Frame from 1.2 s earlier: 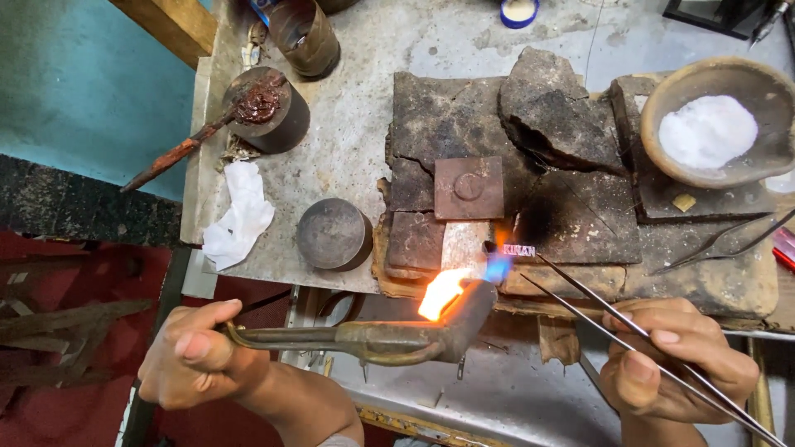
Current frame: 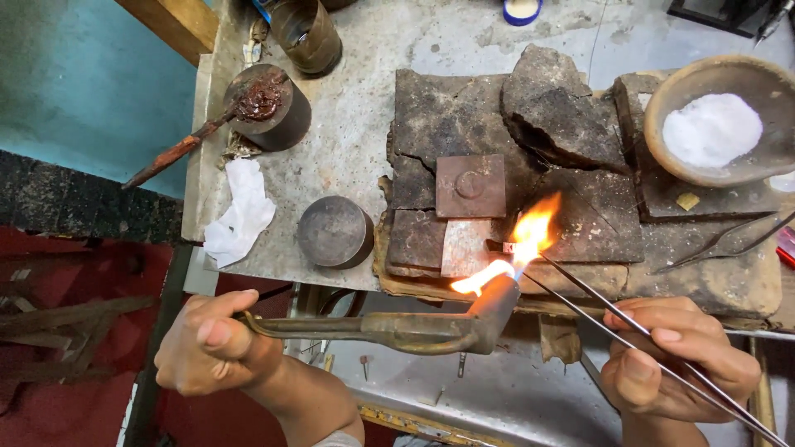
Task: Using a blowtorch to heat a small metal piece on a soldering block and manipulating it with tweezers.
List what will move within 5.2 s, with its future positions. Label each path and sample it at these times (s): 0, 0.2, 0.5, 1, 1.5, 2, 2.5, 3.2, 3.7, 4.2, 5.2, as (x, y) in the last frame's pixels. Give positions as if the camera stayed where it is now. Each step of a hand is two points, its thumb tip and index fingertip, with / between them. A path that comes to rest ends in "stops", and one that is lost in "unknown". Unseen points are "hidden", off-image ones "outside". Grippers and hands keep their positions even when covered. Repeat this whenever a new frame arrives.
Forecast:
brass blowtorch: (395, 330) (392, 331) (385, 332) (378, 333) (346, 333) (343, 338) (304, 358) (353, 354) (371, 341) stops
long metal tweezers: (660, 355) (661, 356) (659, 354) (660, 353) (659, 354) (658, 354) (674, 365) (655, 353) stops
left hand: (194, 324)/(249, 295) (194, 325)/(250, 296) (189, 328)/(242, 294) (182, 330)/(237, 297) (159, 343)/(226, 303) (155, 345)/(223, 303) (163, 336)/(213, 302) (162, 346)/(222, 306) (174, 332)/(232, 300) (171, 336)/(229, 300) (168, 335)/(229, 302)

